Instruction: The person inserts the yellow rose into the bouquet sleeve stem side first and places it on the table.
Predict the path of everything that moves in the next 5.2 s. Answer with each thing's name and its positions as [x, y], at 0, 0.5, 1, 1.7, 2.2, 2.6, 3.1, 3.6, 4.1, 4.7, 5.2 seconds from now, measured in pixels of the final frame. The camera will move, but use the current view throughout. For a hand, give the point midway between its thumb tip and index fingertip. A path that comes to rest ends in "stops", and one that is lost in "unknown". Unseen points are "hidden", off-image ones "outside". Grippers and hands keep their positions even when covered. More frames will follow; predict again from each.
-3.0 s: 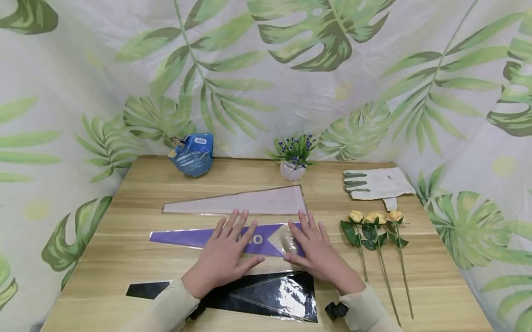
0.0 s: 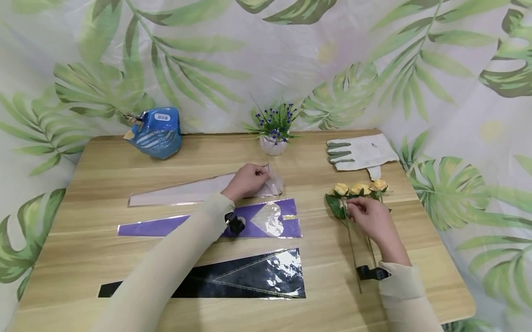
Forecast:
yellow rose: [347, 221] [339, 218] [329, 171] [325, 161] [320, 164] [313, 163] [311, 166] [296, 170] [294, 168] [286, 172] [282, 169]
left hand: [260, 177] [260, 180] [260, 180] [264, 180] [266, 180] [265, 180] [264, 179] [267, 178] [265, 177] [267, 174] [270, 175]
right hand: [332, 203] [325, 209] [333, 161] [330, 156] [322, 159] [318, 157] [319, 161] [304, 166] [315, 159] [306, 163] [296, 167]

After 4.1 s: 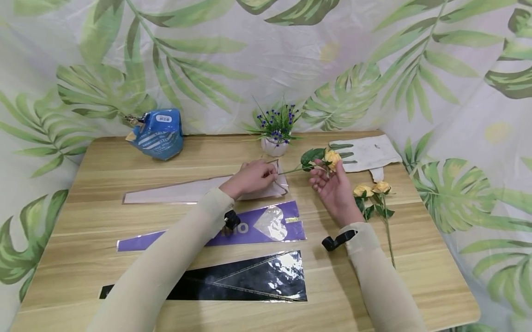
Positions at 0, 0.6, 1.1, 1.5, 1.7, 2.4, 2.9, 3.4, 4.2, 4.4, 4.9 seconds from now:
purple bouquet sleeve: [229, 232] [229, 232] [229, 232] [229, 232] [229, 232] [229, 232] [229, 232] [229, 232] [213, 223] stops
yellow rose: [296, 171] [287, 174] [284, 171] [288, 178] [288, 177] hidden hidden [243, 178] [233, 181] stops
left hand: [267, 178] [268, 176] [272, 177] [274, 177] [276, 177] [275, 175] [272, 169] [251, 190] [266, 233] [265, 234] [270, 229]
right hand: [317, 161] [308, 165] [298, 169] [290, 175] [288, 175] [286, 168] [275, 177] [277, 183] [278, 207] [278, 208] [288, 209]

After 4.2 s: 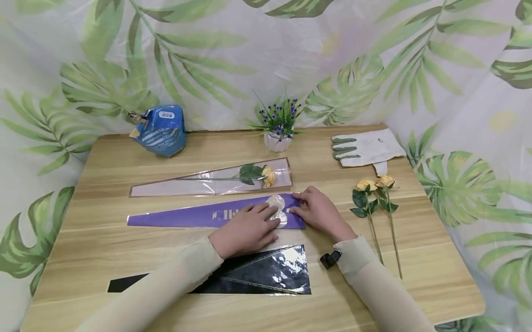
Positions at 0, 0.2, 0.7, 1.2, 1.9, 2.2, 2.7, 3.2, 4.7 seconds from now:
yellow rose: [370, 216] [370, 216] [370, 216] [370, 216] [370, 216] [370, 216] [370, 216] [370, 216] [345, 182]
left hand: [269, 227] [269, 229] [273, 224] [279, 220] [279, 219] [278, 221] [276, 214] [272, 209] [275, 209]
right hand: [281, 201] [282, 203] [291, 204] [287, 205] [285, 207] [286, 209] [280, 209] [291, 201] [356, 171]

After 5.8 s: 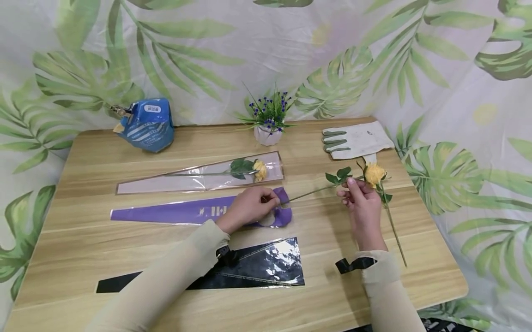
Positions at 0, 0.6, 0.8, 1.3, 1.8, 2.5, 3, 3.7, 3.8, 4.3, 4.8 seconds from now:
yellow rose: [328, 187] [317, 191] [316, 193] [303, 199] [292, 205] [290, 203] [287, 200] [281, 203] [280, 203] [279, 202] [269, 202]
right hand: [338, 180] [328, 185] [325, 188] [312, 194] [297, 204] [297, 197] [293, 197] [286, 200] [286, 199] [284, 199] [282, 205]

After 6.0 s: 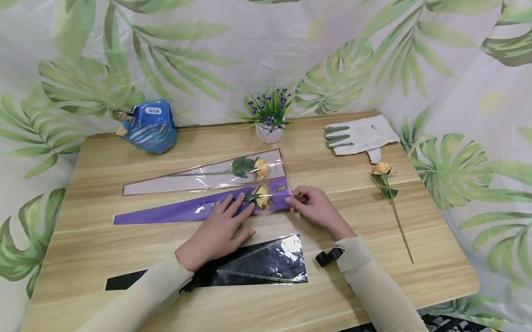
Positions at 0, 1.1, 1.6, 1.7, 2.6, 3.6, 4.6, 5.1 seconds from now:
black bouquet sleeve: [220, 269] [207, 250] [207, 248] [207, 247] [206, 248] [206, 241] stops
yellow rose: [245, 197] [234, 199] stops
yellow rose: [393, 203] [393, 203] [393, 203] [393, 203] [393, 203] [393, 204] [340, 204] [328, 216]
left hand: [244, 218] [260, 255] [263, 255] [265, 255] [274, 250] [272, 241] [272, 237] [276, 233]
right hand: [277, 202] [282, 228] [285, 225] [285, 226] [280, 235] [378, 186] [347, 190] [334, 205]

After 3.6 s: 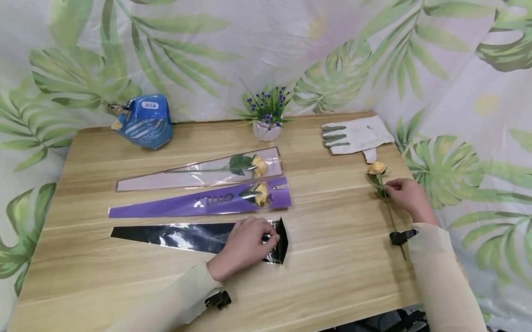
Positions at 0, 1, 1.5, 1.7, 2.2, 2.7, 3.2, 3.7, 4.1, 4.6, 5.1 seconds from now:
yellow rose: [387, 203] [338, 202] [325, 214] [322, 214] [321, 219] [308, 225] [296, 228] [294, 228] [294, 226] [292, 230] [290, 222]
left hand: [269, 238] [270, 234] [273, 231] [273, 231] [273, 231] [275, 230] [278, 228] [278, 227] [279, 228] [280, 230] [285, 228]
right hand: [373, 185] [345, 188] [331, 204] [331, 204] [328, 213] [315, 220] [301, 227] [301, 227] [305, 228] [295, 227] [293, 226]

